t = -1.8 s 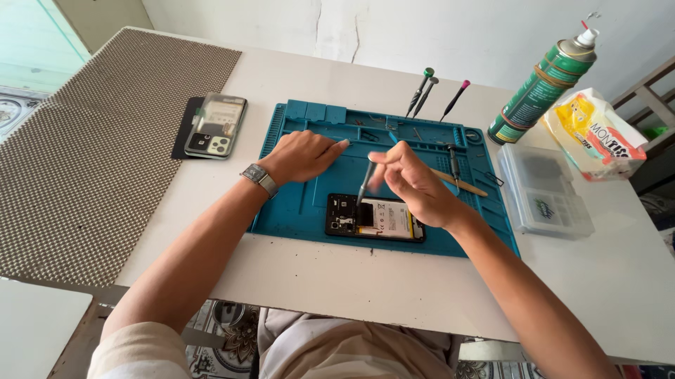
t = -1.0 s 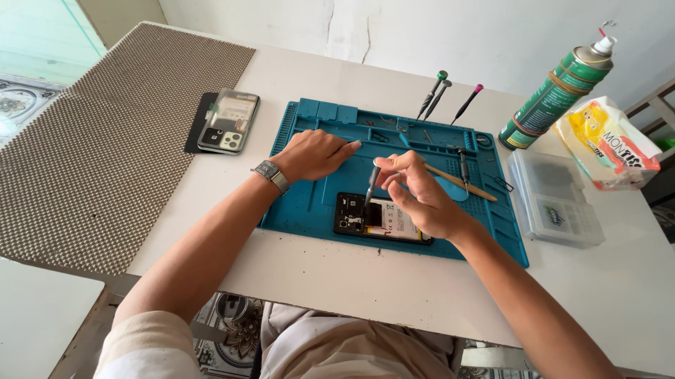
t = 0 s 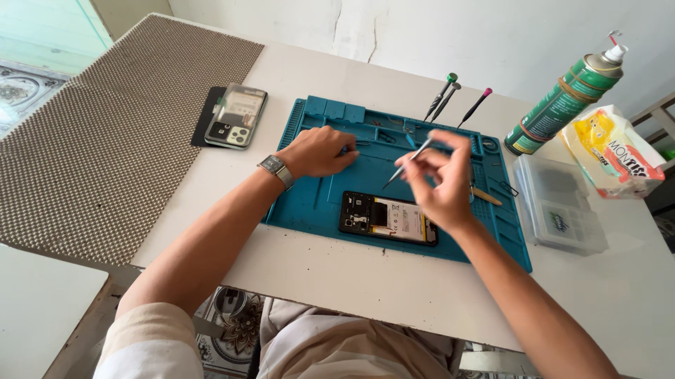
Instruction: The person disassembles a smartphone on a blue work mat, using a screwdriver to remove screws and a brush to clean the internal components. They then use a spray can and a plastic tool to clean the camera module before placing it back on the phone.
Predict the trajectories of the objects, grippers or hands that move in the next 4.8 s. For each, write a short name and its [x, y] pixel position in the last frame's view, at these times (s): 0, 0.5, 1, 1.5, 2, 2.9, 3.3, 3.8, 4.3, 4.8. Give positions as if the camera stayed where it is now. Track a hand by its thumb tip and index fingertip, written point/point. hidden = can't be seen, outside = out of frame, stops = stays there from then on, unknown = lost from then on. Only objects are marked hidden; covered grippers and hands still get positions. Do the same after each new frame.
silver precision screwdriver: [408, 161] [428, 149] [423, 149] [419, 154] [415, 158] [417, 156] [418, 155] [416, 155] [398, 168] [378, 182]
left hand: [354, 156]/[345, 156] [369, 163]/[364, 159] [375, 163]/[372, 162] [373, 178]/[375, 173] [371, 177]/[377, 174] [378, 182]/[376, 175] [380, 180]/[376, 175] [380, 178]/[378, 174] [384, 157]/[366, 183] [380, 167]/[340, 211]
right hand: [408, 162]/[431, 139] [428, 148]/[450, 129] [423, 151]/[447, 132] [419, 154]/[443, 135] [418, 155]/[443, 138] [418, 153]/[443, 137] [419, 153]/[445, 136] [417, 155]/[442, 137] [397, 170]/[424, 148] [376, 189]/[398, 163]

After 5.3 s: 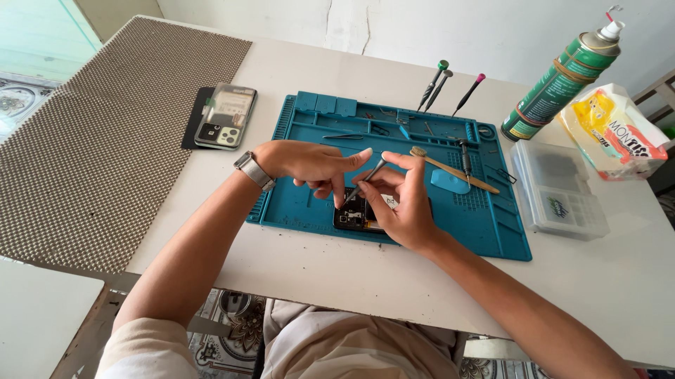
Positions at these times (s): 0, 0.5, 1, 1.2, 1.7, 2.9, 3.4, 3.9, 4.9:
silver precision screwdriver: [365, 180] [350, 186] [347, 185] [350, 188] [350, 191] [330, 218] [336, 214] [341, 210] [405, 142]
left hand: [373, 162]/[333, 208] [351, 128]/[332, 170] [344, 151]/[317, 161] [341, 151]/[316, 161] [340, 150]/[317, 161] [352, 154]/[340, 155] [374, 161]/[373, 155] [374, 151]/[370, 150] [377, 164]/[375, 157]
right hand: [364, 188]/[383, 161] [360, 202]/[360, 170] [359, 217]/[356, 170] [362, 220]/[362, 183] [362, 224]/[360, 180] [326, 241]/[320, 225] [332, 230]/[325, 219] [341, 226]/[334, 216] [405, 145]/[425, 123]

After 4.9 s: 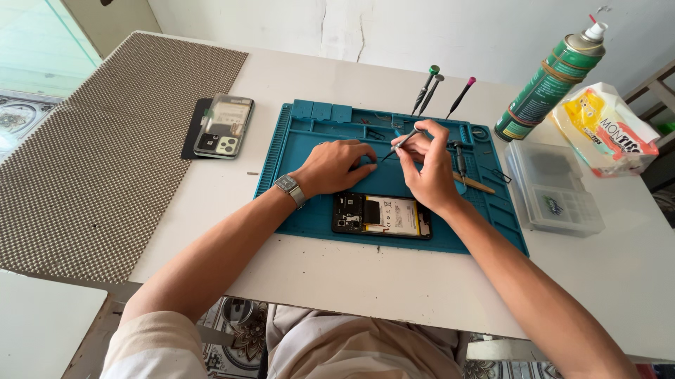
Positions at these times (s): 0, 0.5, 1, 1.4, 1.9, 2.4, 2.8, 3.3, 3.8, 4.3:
silver precision screwdriver: [399, 145] [403, 141] [403, 142] [405, 141] [401, 143] [400, 144] [379, 162] [362, 185] [356, 192] [351, 202]
left hand: [373, 168]/[370, 161] [372, 169]/[374, 160] [374, 167]/[371, 163] [373, 166]/[369, 163] [373, 167]/[369, 164] [375, 166]/[368, 165] [369, 150]/[352, 192] [371, 176]/[341, 225] [366, 167]/[339, 223] [355, 141]/[328, 165]
right hand: [399, 149]/[417, 127] [402, 148]/[425, 124] [402, 147]/[426, 123] [404, 147]/[428, 123] [399, 150]/[424, 126] [395, 154]/[420, 128] [379, 170]/[401, 132] [363, 199]/[372, 155] [357, 206]/[364, 165] [356, 217]/[355, 187]

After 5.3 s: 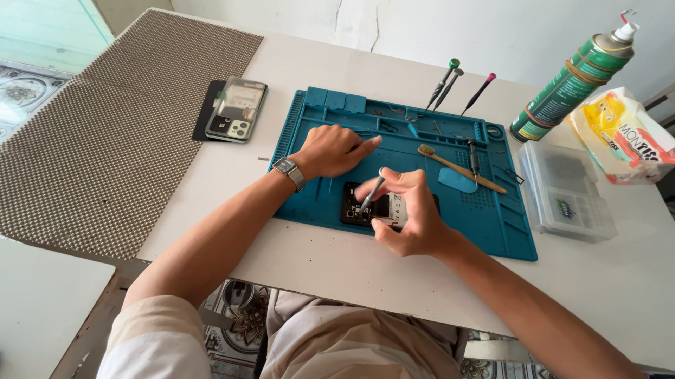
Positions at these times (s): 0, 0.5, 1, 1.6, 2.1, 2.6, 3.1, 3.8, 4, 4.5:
silver precision screwdriver: [372, 193] [371, 195] [359, 207] [352, 219] [351, 208] [434, 136] stops
left hand: [378, 144]/[343, 166] [379, 147]/[344, 166] [379, 148]/[343, 166] [376, 144]/[355, 155] [379, 153]/[377, 151] [386, 150]/[378, 148] [395, 159]/[390, 159] [394, 159]/[395, 162] [394, 169]/[393, 165] [392, 160]/[395, 160]
right hand: [380, 218]/[389, 182] [369, 217]/[377, 178] [355, 237]/[354, 213] [343, 232]/[340, 228] [351, 224]/[348, 214] [427, 140]/[459, 113] [427, 140]/[468, 109] stops

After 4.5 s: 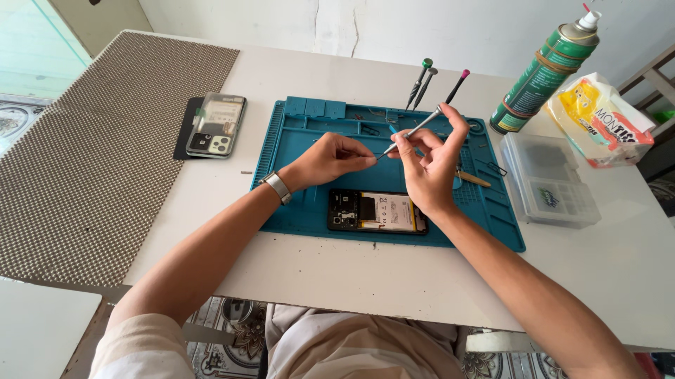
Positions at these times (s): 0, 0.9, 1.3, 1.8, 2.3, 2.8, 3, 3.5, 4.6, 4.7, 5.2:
left hand: [369, 164]/[373, 164] [366, 185]/[367, 183] [365, 185]/[365, 186] [364, 189]/[359, 188] [360, 191]/[362, 184] [369, 172]/[368, 168] [369, 163]/[367, 164] [373, 167]/[368, 171] [372, 177]/[373, 172] stops

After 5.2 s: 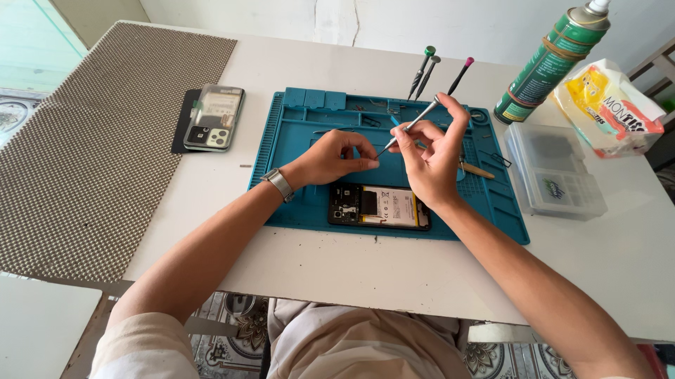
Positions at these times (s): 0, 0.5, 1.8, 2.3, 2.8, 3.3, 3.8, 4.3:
silver precision screwdriver: [408, 128] [407, 129] [395, 136] [365, 157] [369, 155] [370, 155] [374, 153] [378, 153]
left hand: [375, 168]/[373, 163] [375, 166]/[370, 165] [364, 160]/[363, 169] [351, 138]/[330, 198] [347, 135]/[333, 194] [339, 174]/[340, 190] [341, 194]/[342, 193] [343, 195]/[343, 193]
right hand: [400, 133]/[434, 98] [400, 133]/[433, 99] [388, 141]/[421, 106] [355, 172]/[384, 130] [359, 169]/[389, 127] [359, 168]/[389, 126] [367, 161]/[399, 121] [369, 161]/[402, 122]

